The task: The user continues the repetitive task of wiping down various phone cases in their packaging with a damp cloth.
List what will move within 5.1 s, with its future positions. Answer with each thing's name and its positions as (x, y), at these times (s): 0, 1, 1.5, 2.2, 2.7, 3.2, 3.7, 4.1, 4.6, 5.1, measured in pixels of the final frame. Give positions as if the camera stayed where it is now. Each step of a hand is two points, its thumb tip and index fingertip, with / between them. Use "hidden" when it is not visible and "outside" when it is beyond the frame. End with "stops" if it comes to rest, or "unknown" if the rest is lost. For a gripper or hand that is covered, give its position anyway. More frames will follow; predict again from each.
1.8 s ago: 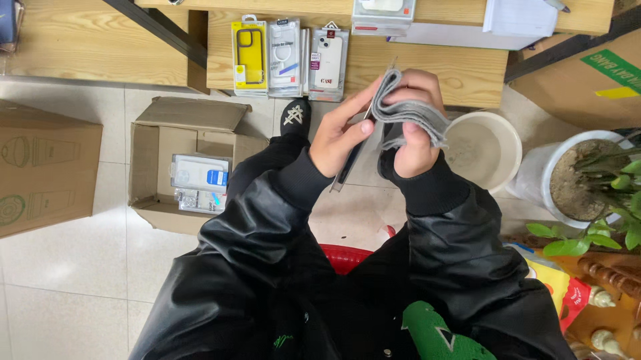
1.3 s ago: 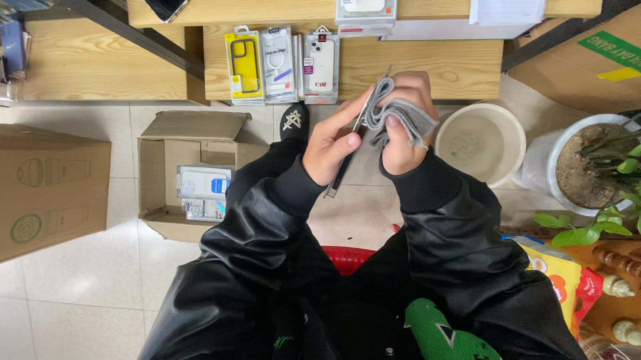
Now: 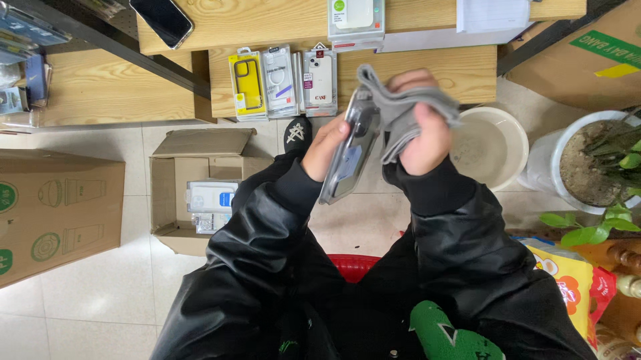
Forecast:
phone case in clear package with white backing: (351, 145) (353, 161) (349, 146) (352, 155) (336, 138) (283, 101) (305, 108) (324, 114) (287, 111) (291, 111)
folded gray cloth: (403, 112) (387, 114) (393, 106) (386, 123) (360, 102) (313, 159) (380, 105) (327, 121) (302, 151) (308, 149)
left hand: (349, 128)/(363, 109) (364, 140)/(375, 120) (348, 137)/(367, 107) (360, 138)/(373, 112) (325, 118)/(351, 100) (236, 86)/(297, 59) (276, 85)/(317, 75) (297, 91)/(329, 88) (245, 86)/(286, 80) (250, 89)/(297, 80)
right hand: (418, 104)/(390, 107) (376, 125)/(365, 125) (395, 110)/(376, 106) (390, 133)/(364, 129) (345, 152)/(340, 94) (295, 210)/(273, 184) (413, 101)/(406, 86) (317, 162)/(303, 123) (308, 185)/(284, 162) (318, 182)/(293, 173)

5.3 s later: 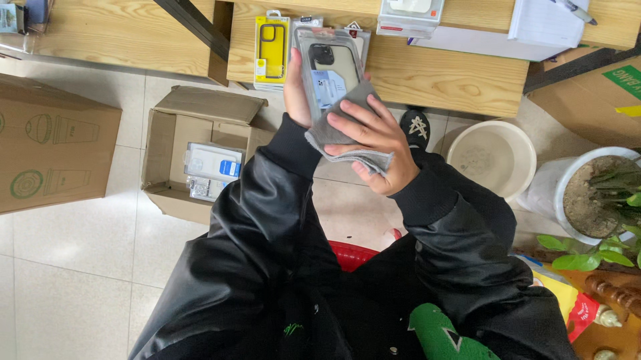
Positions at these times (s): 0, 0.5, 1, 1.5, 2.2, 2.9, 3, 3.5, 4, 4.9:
phone case in clear package with white backing: (330, 86) (312, 74) (384, 110) (394, 123) (387, 134) (366, 99) (373, 97) (332, 72) (382, 109) (301, 64)
folded gray cloth: (348, 130) (396, 124) (438, 97) (438, 107) (421, 117) (401, 120) (406, 118) (381, 132) (441, 97) (372, 134)
left hand: (293, 55)/(346, 53) (267, 45)/(326, 26) (366, 96)/(392, 63) (395, 147)/(408, 90) (392, 150)/(405, 100) (338, 102)/(354, 77) (348, 98)/(371, 59) (295, 68)/(329, 30) (362, 106)/(391, 70) (262, 68)/(288, 22)
right hand: (356, 165)/(326, 156) (406, 113)/(378, 95) (471, 79)/(435, 43) (466, 87)/(428, 87) (449, 82)/(424, 96) (422, 89)/(411, 89) (423, 87)/(412, 84) (384, 97)/(375, 104) (483, 78)/(445, 60) (402, 102)/(396, 91)

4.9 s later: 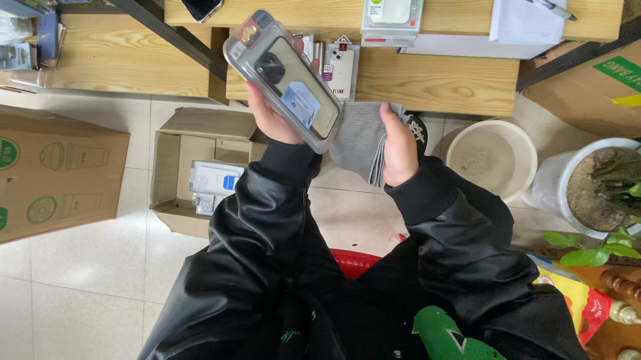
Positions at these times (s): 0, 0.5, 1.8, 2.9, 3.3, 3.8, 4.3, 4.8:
phone case in clear package with white backing: (285, 82) (286, 76) (332, 96) (369, 130) (369, 115) (302, 67) (367, 121) (300, 81)
folded gray cloth: (363, 142) (354, 157) (408, 108) (419, 93) (422, 74) (370, 137) (425, 75) (353, 148)
left hand: (248, 88)/(270, 44) (280, 107)/(255, 50) (328, 72)/(335, 42) (354, 120)/(374, 97) (337, 86)/(355, 89) (268, 44)/(296, 34) (348, 84)/(361, 88) (272, 66)/(292, 65)
right hand: (388, 109)/(382, 100) (379, 122)/(360, 125) (435, 101)/(426, 85) (453, 82)/(434, 66) (421, 78)/(422, 46) (365, 134)/(360, 104) (430, 101)/(426, 39) (357, 174)/(340, 138)

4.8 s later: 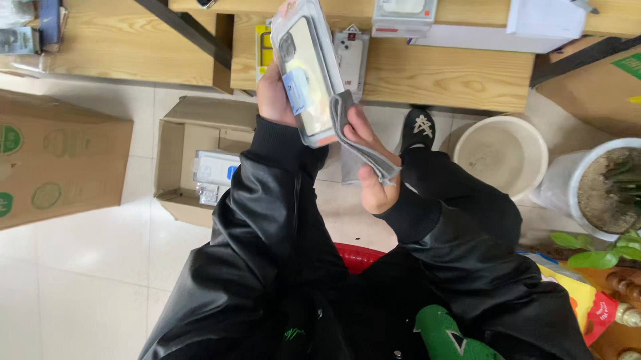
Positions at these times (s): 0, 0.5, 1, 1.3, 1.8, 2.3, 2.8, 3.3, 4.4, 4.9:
phone case in clear package with white backing: (306, 72) (295, 69) (287, 81) (317, 104) (279, 87) (314, 90) (326, 78) (319, 64) (390, 113) (367, 66)
folded gray cloth: (361, 145) (385, 124) (373, 135) (401, 107) (363, 140) (398, 123) (414, 99) (331, 142) (435, 80) (402, 109)
left hand: (278, 56)/(299, 56) (255, 65)/(315, 32) (303, 97)/(288, 48) (340, 133)/(314, 69) (328, 98)/(298, 68) (321, 117)/(318, 63) (309, 79)/(354, 60) (325, 53)/(321, 46) (382, 167)/(398, 92) (371, 114)/(364, 60)
right hand: (364, 172)/(348, 134) (414, 123)/(375, 68) (404, 131)/(379, 105) (427, 98)/(386, 74) (396, 128)/(366, 112) (424, 102)/(381, 75) (456, 92)/(441, 78) (327, 171)/(322, 145) (431, 106)/(427, 67) (399, 142)/(384, 106)

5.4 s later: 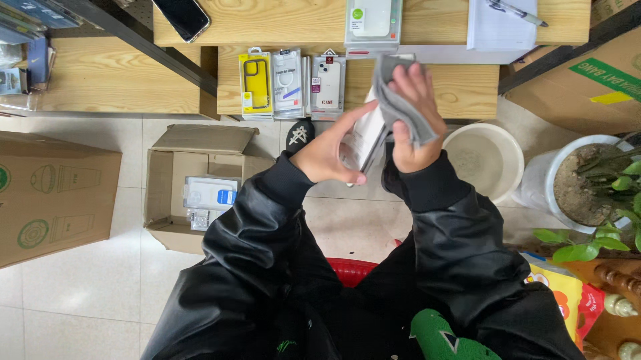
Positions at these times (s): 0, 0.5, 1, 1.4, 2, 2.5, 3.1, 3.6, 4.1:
phone case in clear package with white backing: (372, 125) (376, 147) (372, 146) (363, 148) (331, 103) (341, 106) (304, 102) (298, 96) (338, 112)
folded gray cloth: (401, 98) (411, 106) (411, 107) (410, 111) (374, 123) (387, 126) (401, 104) (399, 94) (333, 138)
left hand: (370, 189)/(376, 107) (385, 171)/(384, 108) (372, 183)/(391, 116) (373, 165)/(381, 114) (354, 106)/(312, 69) (311, 93)/(322, 68) (268, 82)/(311, 65) (267, 78)/(312, 67) (305, 91)/(353, 100)
right hand: (398, 131)/(391, 87) (430, 124)/(398, 86) (436, 91)/(431, 78) (437, 108)/(390, 83) (403, 100)/(401, 95) (371, 107)/(368, 101) (456, 82)/(419, 60) (400, 103)/(410, 69) (315, 188)/(306, 142)

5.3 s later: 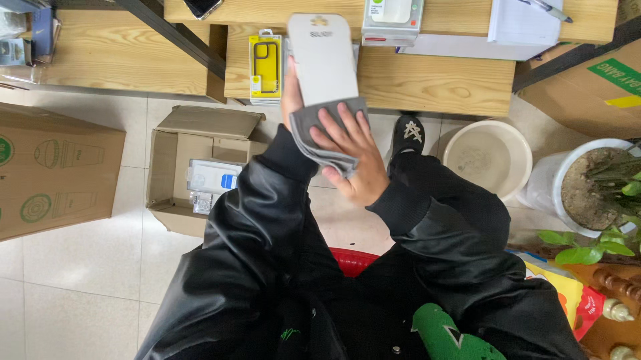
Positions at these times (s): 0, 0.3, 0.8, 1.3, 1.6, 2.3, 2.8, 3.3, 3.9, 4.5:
phone case in clear package with white backing: (327, 82) (368, 124) (384, 138) (324, 84) (366, 123) (374, 121) (365, 118) (326, 81) (357, 101) (366, 127)
folded gray cloth: (327, 134) (370, 105) (428, 79) (327, 138) (374, 101) (427, 76) (376, 93) (328, 137) (420, 92) (396, 81)
left hand: (289, 67)/(324, 58) (346, 91)/(367, 92) (377, 109)/(387, 92) (291, 46)/(319, 52) (349, 91)/(365, 86) (356, 99)/(374, 77) (351, 92)/(374, 90) (287, 59)/(314, 51) (335, 83)/(350, 59) (347, 103)/(362, 81)
right hand: (323, 172)/(312, 135) (353, 144)/(359, 97) (445, 78)/(448, 64) (320, 176)/(307, 140) (356, 139)/(361, 93) (427, 94)/(424, 53) (360, 133)/(354, 89) (322, 176)/(307, 144) (419, 121)/(414, 72) (383, 116)/(388, 72)

